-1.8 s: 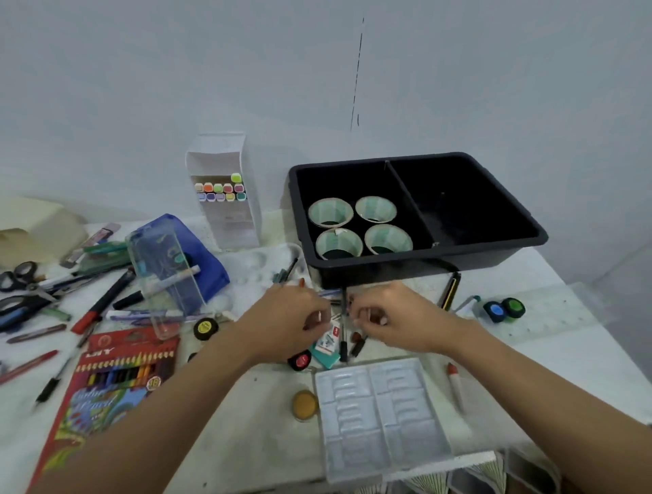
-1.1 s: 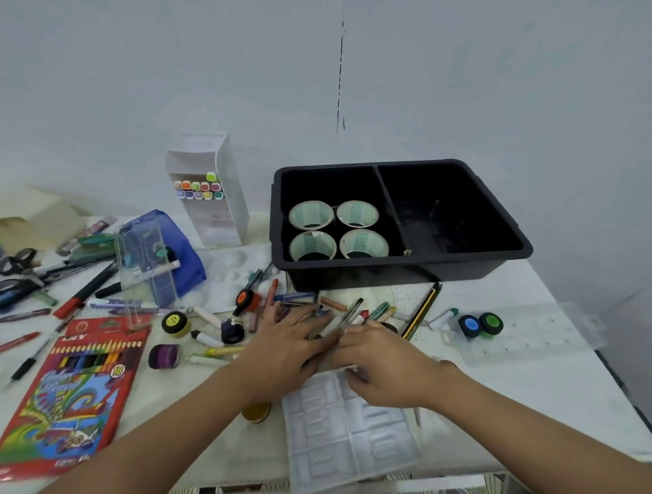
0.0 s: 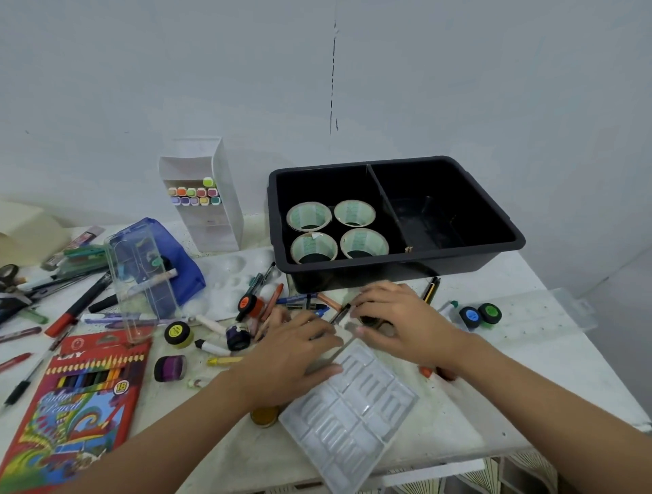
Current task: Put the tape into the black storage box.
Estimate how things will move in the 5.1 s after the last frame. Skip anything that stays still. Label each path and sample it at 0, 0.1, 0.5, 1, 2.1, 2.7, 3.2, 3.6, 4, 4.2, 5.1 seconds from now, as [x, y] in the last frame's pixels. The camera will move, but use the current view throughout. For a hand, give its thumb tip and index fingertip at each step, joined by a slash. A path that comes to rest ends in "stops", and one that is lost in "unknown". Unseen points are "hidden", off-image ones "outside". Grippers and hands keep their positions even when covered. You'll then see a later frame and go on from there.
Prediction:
white rectangular paint tray: [349, 416] [349, 416] [341, 407] [331, 393] [336, 373] stops
black paint jar: [372, 320] [368, 308] [379, 296] [379, 295] [432, 287] [503, 280] [539, 298] [535, 304] [508, 304] [507, 304] [513, 305]
white paint jar with black lid: hidden hidden hidden hidden [401, 323] [434, 296] [514, 303] [511, 309] [490, 306] stops
brown paint jar: [453, 363] [453, 363] [453, 363] [453, 363] [453, 363] [453, 363] [453, 363] [453, 363] [453, 363] [453, 363] [472, 333]
clear pen with black cap: [334, 321] [337, 321] [337, 322] [317, 301] [304, 309] stops
left hand: [343, 362]/[341, 346] [352, 360]/[354, 342] [333, 355]/[335, 350] [307, 351]/[291, 356] [401, 333]/[406, 304] [445, 313]/[444, 297] [528, 317]/[522, 294] [516, 319]/[515, 300] [492, 322]/[495, 299] [488, 312]/[487, 288] [440, 316]/[446, 299]
right hand: [354, 328]/[350, 317] [360, 339]/[352, 323] [381, 319]/[376, 315] [371, 316]/[372, 304] [439, 286]/[431, 284] [507, 277]/[502, 263] [536, 304]/[526, 299] [532, 315]/[532, 302] [515, 314]/[509, 303] [513, 315]/[507, 306] [478, 329]/[471, 320]

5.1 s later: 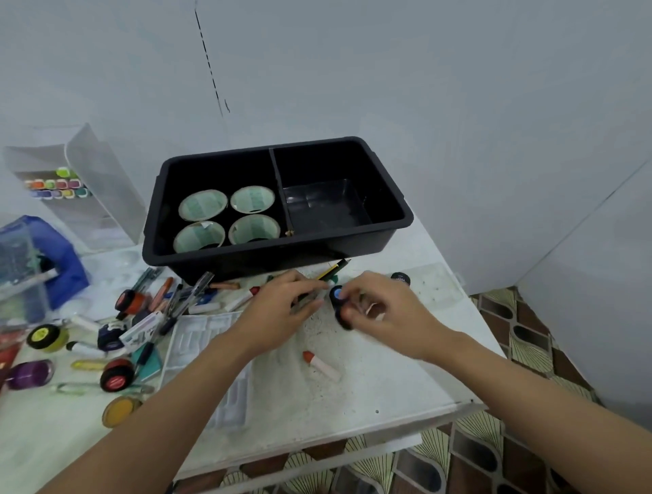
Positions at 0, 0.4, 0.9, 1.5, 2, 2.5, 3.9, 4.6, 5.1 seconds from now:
brown paint jar: [347, 315] [375, 290] [350, 316] [351, 317] [353, 317] [353, 317] [353, 317] hidden hidden
clear pen with black cap: [185, 304] [185, 304] [185, 304] [185, 304] [185, 304] [171, 304] [42, 279] outside outside
left hand: [323, 299]/[332, 282] [351, 318]/[341, 279] [349, 331]/[337, 280] [264, 289]/[270, 286] [156, 314]/[153, 305] [126, 339]/[139, 321] [114, 297]/[97, 306] outside outside
right hand: [346, 310]/[341, 301] [367, 303]/[368, 287] [345, 323]/[347, 313] [312, 316]/[320, 320] [238, 309]/[233, 302] [178, 294]/[185, 287] [123, 299]/[100, 257] [44, 310]/[51, 304] outside

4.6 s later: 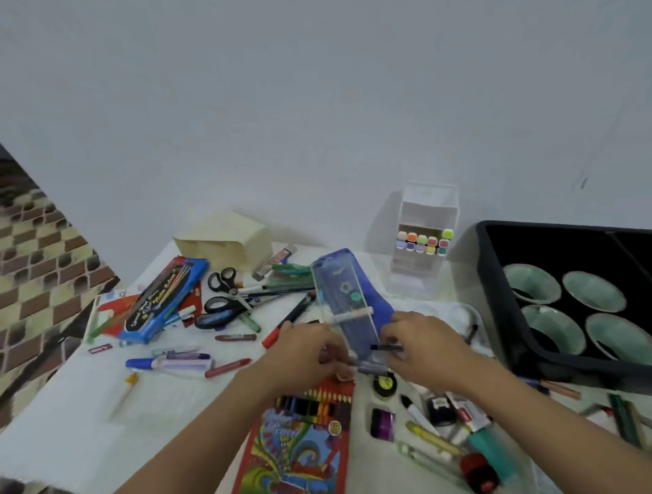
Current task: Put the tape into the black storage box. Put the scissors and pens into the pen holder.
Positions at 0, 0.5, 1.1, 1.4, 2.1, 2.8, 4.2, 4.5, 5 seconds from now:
cream pen holder: [224, 241] [224, 241] [222, 229] [231, 216] [295, 208] [337, 220] [359, 246] stops
clear plastic lid: [346, 306] [346, 306] [346, 306] [346, 306] [336, 304] [317, 331] [286, 359] stops
blue pencil case: [357, 295] [357, 295] [357, 295] [357, 295] [357, 295] [332, 317] [312, 307] stops
clear pen with black cap: [392, 348] [330, 389] stops
left hand: [352, 364]/[347, 358] [232, 241]/[233, 237] [208, 225]/[204, 219] [216, 207]/[211, 188] [270, 180]/[280, 172] [317, 186]/[326, 174] [305, 296]/[302, 294] [303, 292]/[307, 279] [295, 300]/[299, 304]
right hand: [388, 356]/[389, 350] [281, 258]/[283, 251] [222, 240]/[233, 216] [252, 229]/[256, 202] [315, 248]/[343, 235] [313, 291]/[311, 275] [361, 287]/[338, 270] [345, 285]/[336, 273] [348, 284]/[335, 275]

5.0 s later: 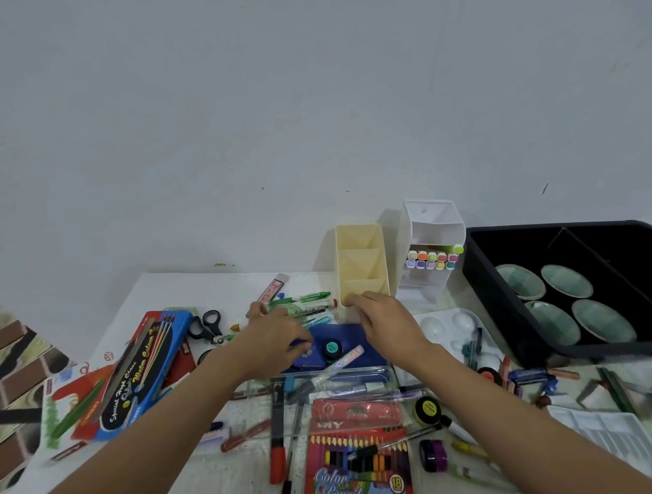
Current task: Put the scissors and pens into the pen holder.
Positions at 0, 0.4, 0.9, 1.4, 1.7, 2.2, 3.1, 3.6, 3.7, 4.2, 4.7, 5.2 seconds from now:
blue pencil case: [331, 346] [318, 347] [309, 342] [302, 333] [288, 329] [216, 286] [198, 298] stops
small black scissors: [208, 327] [208, 327] [208, 327] [208, 327] [208, 327] [208, 327] [208, 327] [210, 350] [211, 348] [205, 333] [174, 332] [176, 348]
large black scissors: [230, 368] [230, 368] [230, 368] [230, 368] [230, 368] [230, 368] [230, 368] [230, 368] [230, 368] [233, 367] [232, 377] [251, 342]
teal paint jar with black lid: [333, 349] [333, 349] [342, 353] [356, 349] hidden hidden hidden [367, 354] stops
left hand: [311, 337]/[313, 341] [295, 340]/[306, 312] [288, 325]/[294, 313] [268, 298]/[280, 300] [245, 293]/[265, 293] [179, 252]/[195, 257] [205, 305]/[214, 304] [219, 356]/[228, 343] [221, 354]/[227, 344] [225, 316]/[228, 319] [184, 296]/[191, 308] [211, 312]/[218, 325]
right hand: [363, 311]/[346, 302] [349, 331]/[338, 324] [331, 376]/[331, 374] [337, 369]/[346, 373] [321, 350]/[346, 345] [253, 312]/[243, 276] [221, 313]/[222, 298] [235, 378]/[243, 370] [238, 375]/[243, 364] [238, 373]/[239, 352] [241, 379]/[230, 362] [260, 358]/[240, 333]

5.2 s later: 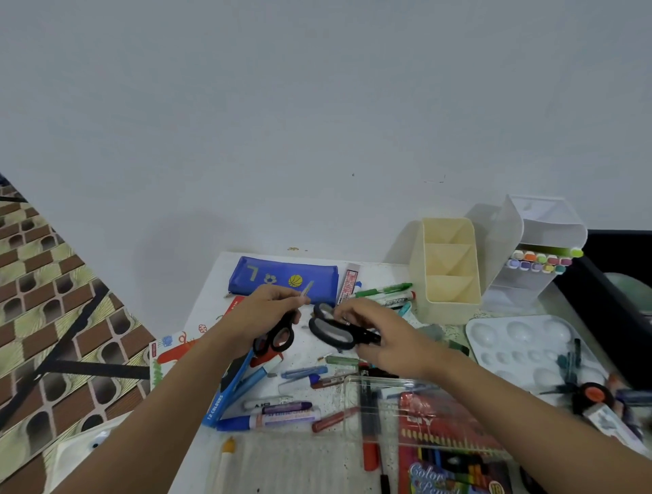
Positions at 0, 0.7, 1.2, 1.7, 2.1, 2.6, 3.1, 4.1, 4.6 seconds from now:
clear plastic lid: [413, 415] [413, 415] [413, 415] [413, 415] [413, 415] [413, 415] [413, 415] [407, 330] [438, 340]
small black scissors: [280, 328] [342, 317] [401, 254] [441, 196] [443, 199] [419, 215] [426, 228] stops
large black scissors: [344, 329] [408, 307] [453, 291] [518, 190] [477, 198] [440, 217] [425, 213] stops
left hand: [305, 296]/[311, 309] [362, 324]/[361, 302] [410, 267]/[400, 241] [444, 197]/[437, 188] [444, 204]/[444, 192] [424, 223]/[414, 210] [412, 252]/[401, 241] [368, 348]/[368, 339] [364, 410]/[383, 397]
right hand: [355, 347]/[335, 319] [413, 272]/[405, 265] [459, 259]/[457, 280] [552, 166]/[534, 178] [490, 170]/[485, 185] [455, 200]/[454, 203] [457, 253]/[452, 243] [442, 310]/[420, 300] [422, 333]/[407, 329]

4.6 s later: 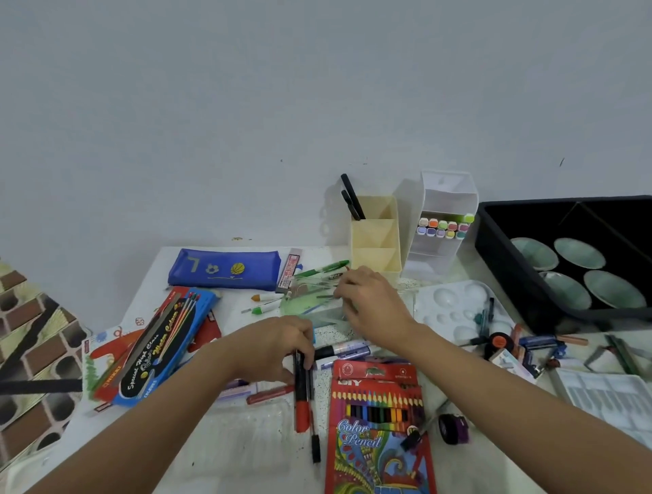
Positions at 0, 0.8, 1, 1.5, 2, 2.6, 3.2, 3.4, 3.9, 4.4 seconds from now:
clear plastic lid: [351, 304] [374, 328] stops
black marker with red cap: [301, 392] [310, 304] [318, 246] [365, 211] [350, 232] [355, 238] stops
white marker with black cap: [341, 348] [335, 331] [364, 282] [409, 201] [386, 221] [365, 238] stops
yellow paint jar with black lid: [441, 370] [441, 370] [441, 370] [441, 370] [441, 370] [441, 370] [440, 370] [443, 371] [488, 355] outside
teal paint jar with black lid: [390, 318] [390, 318] [390, 318] [390, 318] [390, 318] [390, 318] [396, 331] [399, 331] [512, 323] outside
left hand: [297, 378]/[315, 365] [298, 315]/[302, 303] [323, 261]/[327, 237] [372, 209]/[365, 207] [361, 236]/[355, 236] [356, 254]/[357, 229] [409, 336]/[405, 319] [407, 337]/[404, 322] [490, 319]/[490, 309] outside
right hand: [351, 304]/[337, 301] [334, 329]/[333, 325] [363, 269]/[362, 272] [398, 207]/[402, 205] [380, 222]/[379, 230] [375, 244]/[372, 242] [438, 354]/[445, 349] [435, 380]/[444, 358] [492, 365]/[498, 353] outside

